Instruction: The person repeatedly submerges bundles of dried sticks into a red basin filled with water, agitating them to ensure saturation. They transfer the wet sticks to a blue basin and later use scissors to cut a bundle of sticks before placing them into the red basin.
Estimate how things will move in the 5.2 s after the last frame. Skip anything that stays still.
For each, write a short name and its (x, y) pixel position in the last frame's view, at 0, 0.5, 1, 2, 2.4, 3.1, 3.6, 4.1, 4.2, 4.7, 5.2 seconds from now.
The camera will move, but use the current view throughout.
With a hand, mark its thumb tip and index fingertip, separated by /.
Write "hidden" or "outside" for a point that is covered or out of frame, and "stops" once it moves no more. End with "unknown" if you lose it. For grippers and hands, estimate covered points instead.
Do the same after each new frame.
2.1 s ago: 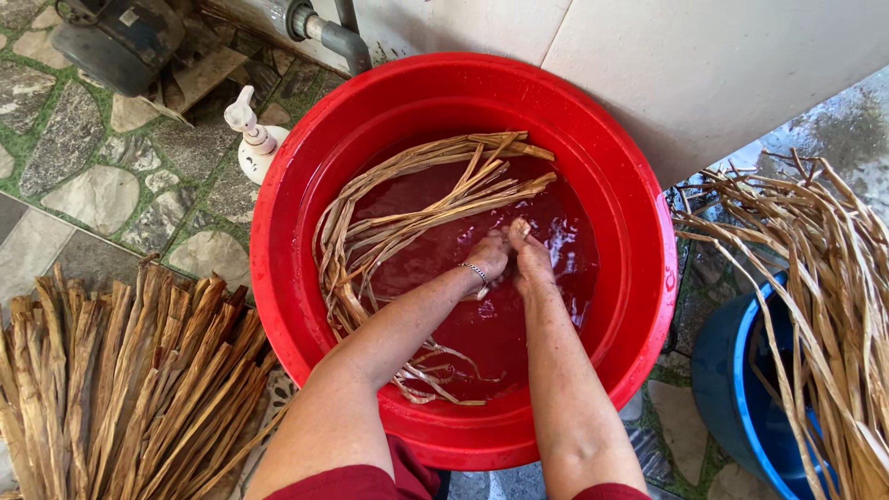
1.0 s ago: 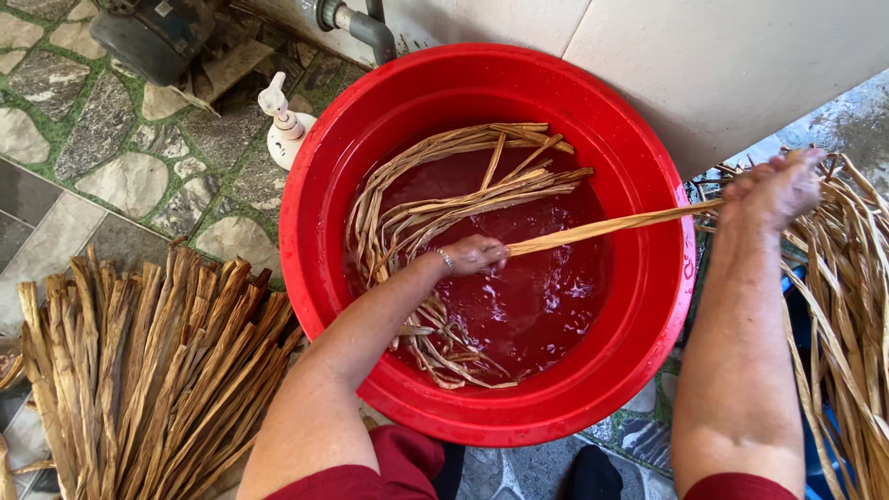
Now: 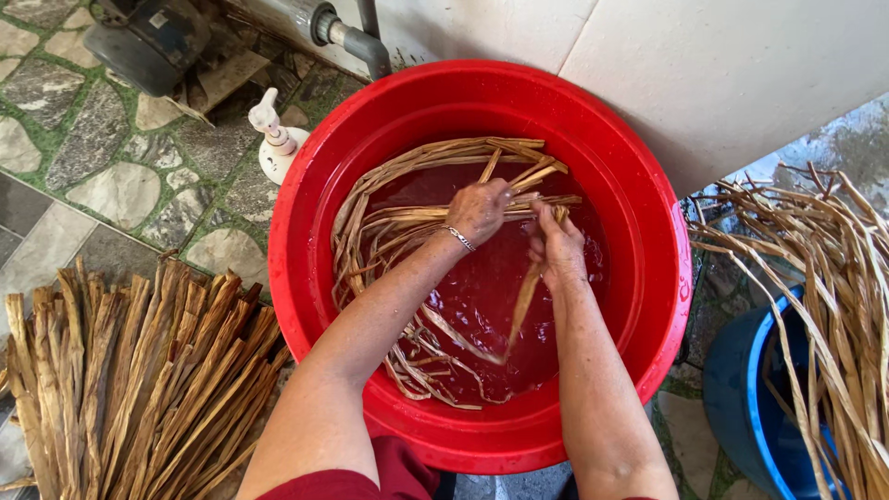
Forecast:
bundle of wet tan stalks: (517, 317) (517, 328) (493, 328) (503, 304) (507, 290) (507, 304) (516, 293) (499, 289) (502, 292) (516, 308) (492, 292)
left hand: (511, 193)/(504, 199) (532, 282)/(516, 297) (441, 254)/(436, 260) (498, 233)/(496, 234) (510, 241)/(505, 243) (516, 284)/(512, 286) (526, 276)/(512, 276) (510, 252)/(502, 263) (514, 252)/(506, 262) (513, 297)/(508, 306) (514, 244)/(502, 239)
right hand: (543, 209)/(535, 213) (610, 234)/(608, 230) (586, 243)/(581, 243) (556, 219)/(555, 223) (543, 215)/(554, 218) (556, 234)/(546, 235) (586, 233)/(572, 242) (537, 221)/(532, 219) (529, 227)/(528, 220) (562, 240)/(559, 236) (561, 235)/(554, 234)

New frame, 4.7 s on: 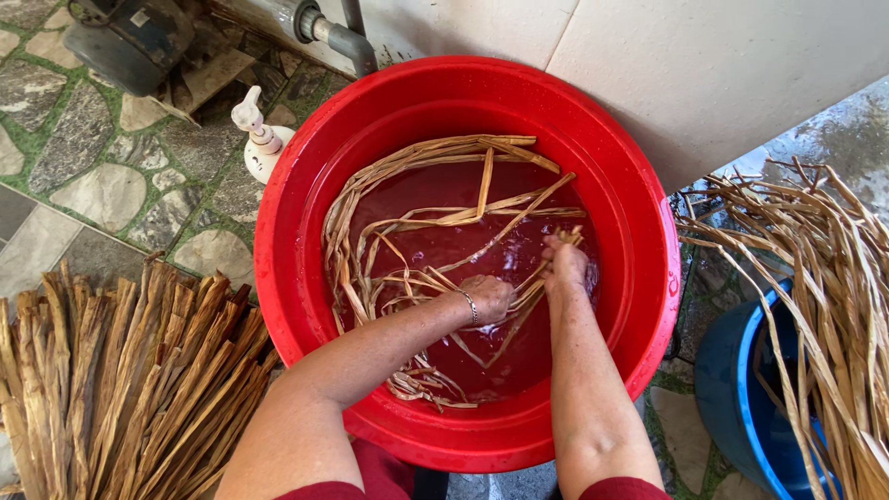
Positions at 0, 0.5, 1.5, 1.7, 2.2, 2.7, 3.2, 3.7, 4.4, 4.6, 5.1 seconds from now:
bundle of wet tan stalks: (507, 308) (483, 292) (558, 203) (541, 222) (504, 164) (505, 329) (505, 359) (507, 335) (506, 338) (507, 338) (510, 311)
left hand: (503, 298)/(499, 306) (504, 244)/(493, 239) (556, 227)/(548, 228) (498, 263)/(483, 270) (387, 193)/(379, 192) (440, 320)/(407, 312) (480, 231)/(474, 220) (500, 210)/(489, 212) (516, 201)/(525, 211) (530, 205)/(530, 212) (563, 193)/(545, 200)
right hand: (553, 240)/(550, 236) (552, 234)/(545, 234) (747, 15)/(712, 39) (804, 47)/(777, 62) (778, 82)/(749, 106) (536, 217)/(534, 226) (516, 260)/(518, 256) (535, 183)/(538, 188) (539, 184)/(517, 184) (538, 175)/(526, 186) (577, 138)/(575, 140)

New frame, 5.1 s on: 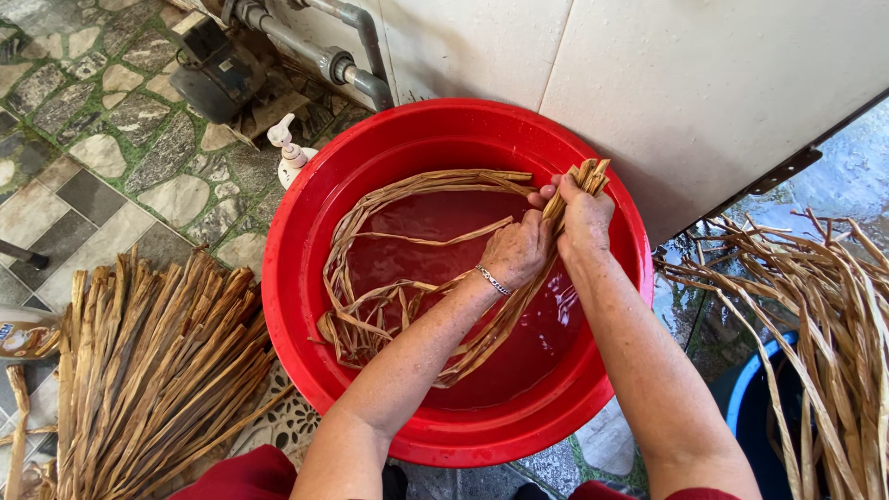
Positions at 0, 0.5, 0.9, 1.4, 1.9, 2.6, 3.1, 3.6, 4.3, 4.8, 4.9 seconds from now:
bundle of wet tan stalks: (493, 326) (557, 264) (566, 283) (510, 319) (508, 387) (498, 359) (495, 345) (541, 289) (517, 334) (516, 390) (515, 385)
left hand: (548, 223)/(536, 230) (557, 271)/(548, 284) (498, 330)/(489, 329) (405, 336)/(405, 343) (469, 266)/(473, 249) (515, 245)/(519, 248) (540, 224)/(531, 231) (514, 309)/(502, 315) (414, 293)/(420, 293) (464, 251)/(473, 216) (465, 260)/(472, 242)
right hand: (564, 177)/(562, 178) (655, 166)/(641, 172) (770, 190)/(759, 193) (620, 185)/(622, 197) (510, 290)/(509, 287) (523, 214)/(521, 213) (559, 181)/(558, 183) (717, 168)/(710, 174) (559, 209)/(562, 204) (503, 286)/(504, 281) (511, 273)/(518, 272)

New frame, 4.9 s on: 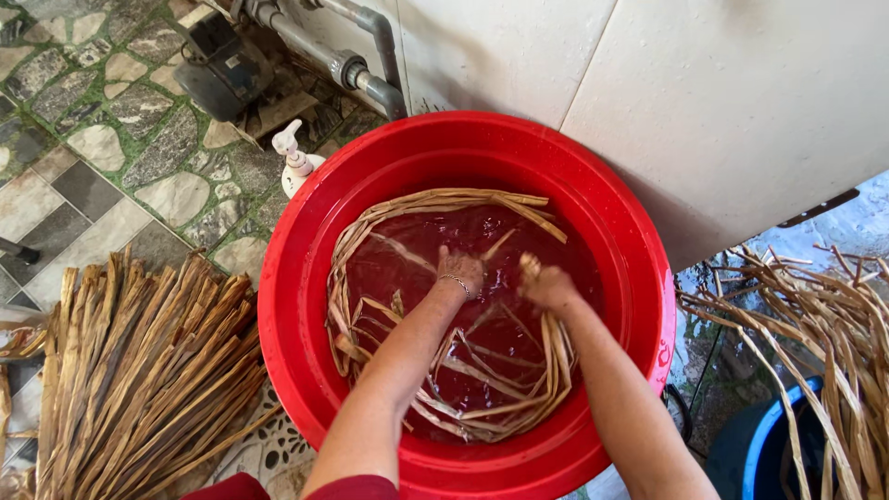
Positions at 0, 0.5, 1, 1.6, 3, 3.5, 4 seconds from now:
bundle of wet tan stalks: (521, 410) (512, 380) (535, 340) (577, 307) (513, 383) (512, 385) (520, 378)
left hand: (475, 274)/(482, 255) (528, 250)/(534, 258) (553, 293)/(543, 299) (464, 333)/(458, 336) (467, 267)/(478, 260) (502, 314)/(503, 315) (527, 249)/(532, 249)
right hand: (522, 291)/(530, 289) (538, 227)/(532, 225) (632, 195)/(626, 199) (848, 218)/(842, 219) (528, 264)/(528, 266) (545, 244)/(542, 241) (534, 238)/(529, 236)

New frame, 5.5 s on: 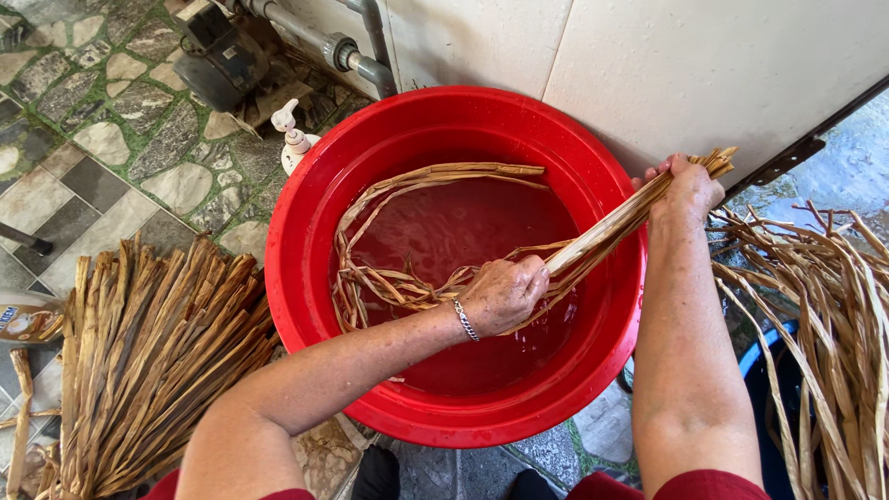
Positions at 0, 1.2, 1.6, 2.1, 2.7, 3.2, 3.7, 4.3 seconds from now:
bundle of wet tan stalks: (553, 275) (523, 281) (500, 338) (501, 342) (493, 324) (489, 322) (541, 269) (496, 334)
left hand: (544, 276)/(533, 284) (416, 287)/(401, 248) (456, 331)/(442, 323) (500, 217)/(522, 189) (507, 227)/(507, 218) (518, 214)/(517, 223) (485, 290)/(476, 293) (466, 234)/(475, 228)
right hand: (688, 161)/(679, 160) (652, 168)/(667, 167) (533, 241)/(543, 236) (545, 227)/(556, 235) (539, 230)/(536, 228) (523, 197)/(527, 198) (700, 169)/(694, 172) (542, 225)/(546, 231)

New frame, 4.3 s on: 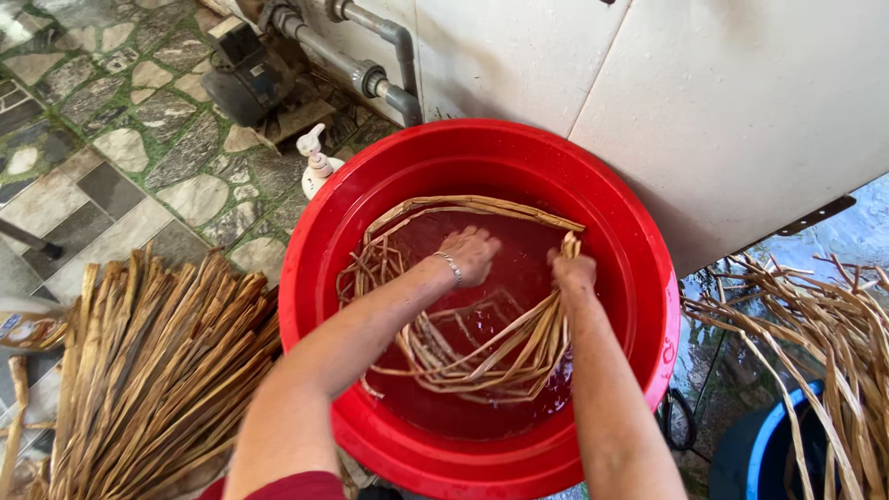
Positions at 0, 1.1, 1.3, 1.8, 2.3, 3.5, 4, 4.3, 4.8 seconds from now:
bundle of wet tan stalks: (500, 364) (502, 363) (500, 369) (518, 320) (557, 318) (506, 373) (502, 362) (509, 347) (585, 297)
left hand: (476, 262)/(484, 256) (524, 264)/(526, 269) (534, 268)/(527, 271) (555, 265)/(542, 266) (486, 342)/(477, 344) (514, 278)/(517, 263) (521, 262)/(527, 256) (550, 228)/(550, 227) (515, 307)/(501, 315)
right hand: (551, 255)/(555, 262) (531, 262)/(548, 270) (537, 263)/(550, 271) (628, 200)/(623, 204) (765, 217)/(766, 224) (561, 272)/(556, 270) (546, 231)/(541, 233) (570, 202)/(569, 203) (762, 195)/(755, 200)

